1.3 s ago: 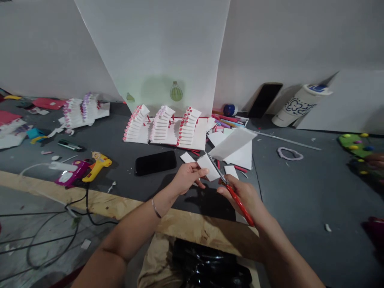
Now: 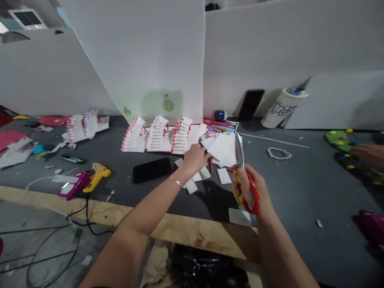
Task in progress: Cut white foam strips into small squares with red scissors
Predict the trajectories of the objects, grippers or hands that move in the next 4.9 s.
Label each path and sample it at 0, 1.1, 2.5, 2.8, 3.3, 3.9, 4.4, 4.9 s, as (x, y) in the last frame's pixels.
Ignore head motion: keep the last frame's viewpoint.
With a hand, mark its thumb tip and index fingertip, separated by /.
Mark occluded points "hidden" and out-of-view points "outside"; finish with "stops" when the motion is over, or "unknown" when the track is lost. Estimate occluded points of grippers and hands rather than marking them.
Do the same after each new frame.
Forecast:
red-handled scissors: (243, 174) (267, 167) (246, 170) (243, 172) (241, 173) (240, 173) (230, 182) (228, 187)
white foam strip: (220, 147) (243, 155) (226, 156) (225, 155) (224, 154) (226, 154) (198, 135) (212, 139)
small white foam piece: (191, 186) (191, 186) (209, 170) (209, 169) (213, 169) (213, 169) (191, 153) (198, 158)
left hand: (209, 155)/(205, 156) (200, 160)/(199, 161) (208, 171)/(205, 170) (208, 170)/(202, 167) (209, 170)/(206, 159) (214, 174)/(211, 172) (192, 157)/(190, 160) (199, 162)/(199, 163)
right hand: (237, 168)/(231, 173) (245, 165)/(261, 162) (229, 169)/(241, 167) (223, 171)/(237, 167) (222, 172)/(230, 161) (222, 172)/(231, 159) (218, 183)/(219, 175) (216, 190)/(217, 185)

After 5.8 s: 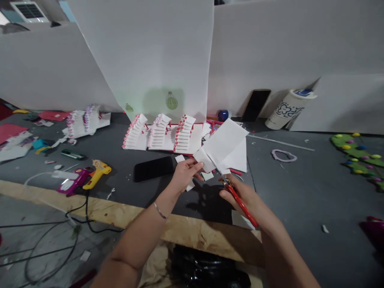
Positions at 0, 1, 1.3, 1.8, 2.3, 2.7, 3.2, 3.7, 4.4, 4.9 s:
red-handled scissors: (230, 188) (231, 189) (231, 189) (230, 190) (230, 190) (231, 190) (230, 189) (230, 188) (242, 178) (245, 177)
white foam strip: (223, 143) (226, 144) (226, 144) (227, 145) (227, 146) (230, 147) (231, 149) (228, 129) stops
small white foam piece: (204, 160) (205, 161) (206, 162) (206, 163) (207, 164) (209, 166) (210, 166) (210, 167) (214, 181) (212, 182)
left hand: (206, 164)/(206, 164) (206, 165)/(206, 166) (207, 166)/(207, 166) (208, 167)/(207, 169) (209, 168)/(209, 169) (210, 169)/(210, 171) (211, 171)/(211, 173) (211, 171)/(210, 173) (215, 183)/(214, 183) (212, 184)/(206, 183)
right hand: (218, 192)/(220, 183) (222, 195)/(220, 185) (220, 193)/(222, 188) (217, 194)/(221, 186) (217, 193)/(222, 186) (217, 190)/(223, 187) (217, 191)/(224, 187) (217, 188)/(224, 189) (224, 177)/(231, 168) (226, 176)/(232, 169)

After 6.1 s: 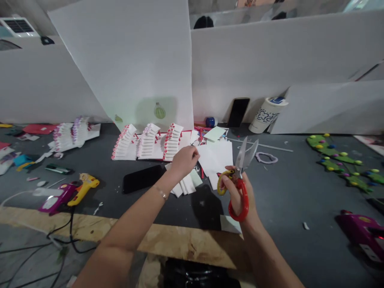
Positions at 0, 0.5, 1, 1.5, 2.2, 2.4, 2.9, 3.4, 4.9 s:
red-handled scissors: (238, 179) (243, 177) (251, 174) (245, 173) (243, 173) (243, 172) (241, 172) (241, 173) (233, 178)
white foam strip: (215, 134) (221, 130) (212, 154) (217, 168) (215, 167) (215, 168) (213, 169) (212, 171) (203, 179)
small white foam piece: (189, 184) (189, 184) (189, 184) (190, 187) (190, 178) (189, 178) (187, 176) (186, 178) (193, 182)
left hand: (196, 156)/(198, 156) (209, 138)/(214, 137) (195, 157)/(193, 153) (193, 184)/(188, 175) (186, 185)/(190, 172) (185, 182)/(188, 170) (184, 179)/(187, 171) (184, 175)/(180, 174) (191, 179)/(185, 181)
right hand: (223, 177)/(226, 171) (227, 173)/(230, 167) (234, 170)/(245, 167) (228, 172)/(236, 168) (228, 173)/(235, 167) (228, 173)/(234, 167) (227, 174)/(233, 167) (226, 174)/(232, 168) (218, 179)/(224, 172)

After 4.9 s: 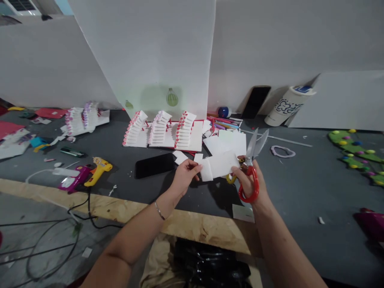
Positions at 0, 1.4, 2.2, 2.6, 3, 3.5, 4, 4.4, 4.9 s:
red-handled scissors: (249, 168) (250, 170) (240, 175) (239, 174) (240, 173) (237, 174) (245, 172) (251, 169) (252, 169)
white foam strip: (222, 165) (214, 158) (219, 159) (219, 158) (220, 157) (212, 155) (214, 167) (220, 171) (221, 168)
small white foam piece: (206, 170) (202, 165) (212, 170) (212, 169) (212, 170) (209, 170) (200, 155) (204, 161) (204, 160)
left hand: (204, 166)/(197, 169) (200, 163)/(194, 163) (204, 167)/(204, 164) (204, 167)/(203, 165) (205, 167)/(201, 166) (204, 167)/(201, 159) (195, 160)/(189, 160) (200, 166)/(193, 166) (201, 165)/(194, 166)
right hand: (232, 167)/(238, 162) (232, 168)/(240, 162) (221, 172)/(224, 166) (221, 174)/(227, 165) (221, 173)/(228, 164) (218, 177)/(225, 164) (227, 173)/(233, 161) (233, 169)/(238, 159) (233, 168)/(241, 159)

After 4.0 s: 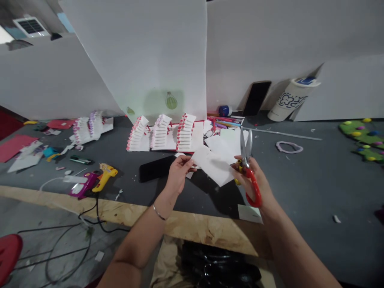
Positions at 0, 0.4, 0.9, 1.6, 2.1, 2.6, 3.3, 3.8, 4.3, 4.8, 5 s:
red-handled scissors: (248, 171) (254, 168) (255, 167) (251, 167) (243, 177) (242, 180) (246, 171) (248, 171) (249, 171) (250, 168) (255, 167)
white foam strip: (216, 167) (222, 171) (223, 168) (225, 159) (230, 159) (232, 159) (227, 160) (227, 160) (228, 160) (224, 157) (226, 161)
small white foam piece: (200, 156) (205, 162) (205, 161) (205, 163) (211, 167) (213, 169) (210, 168) (211, 170) (212, 170) (208, 166) (210, 169)
left hand: (196, 161)/(191, 161) (202, 167)/(195, 167) (203, 167)/(196, 167) (204, 170)/(199, 168) (215, 178)/(207, 176) (214, 174)/(212, 170) (212, 172)/(211, 173) (212, 173)/(210, 174) (211, 172)/(211, 174) (209, 172)/(206, 169) (207, 176)/(208, 170)
right hand: (230, 172)/(236, 160) (235, 168)/(240, 158) (235, 167)/(244, 158) (233, 166)/(238, 158) (222, 173)/(224, 162) (220, 174)/(223, 164) (229, 168)/(232, 169) (229, 167)/(232, 167) (231, 166)/(231, 165) (234, 165)/(238, 162) (239, 163)/(244, 159)

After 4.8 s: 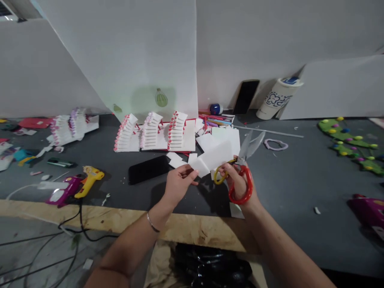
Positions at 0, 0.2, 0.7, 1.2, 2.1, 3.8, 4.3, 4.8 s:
red-handled scissors: (241, 167) (245, 166) (244, 168) (224, 184) (222, 188) stops
white foam strip: (216, 157) (217, 161) (211, 156) (191, 138) (206, 148) (205, 148) (207, 147) (210, 150)
small white foam piece: (200, 166) (202, 169) (196, 166) (180, 154) (191, 161) (190, 162) (191, 162) (194, 164)
left hand: (201, 173)/(198, 169) (200, 177)/(200, 171) (195, 170)/(195, 166) (182, 159)/(180, 159) (192, 166)/(190, 165) (192, 166)/(192, 167) (193, 166)/(193, 167) (196, 168)/(195, 171)
right hand: (226, 165)/(229, 162) (231, 163)/(235, 158) (233, 165)/(234, 160) (211, 189)/(214, 178) (211, 193)/(212, 185) (207, 193)/(211, 186) unknown

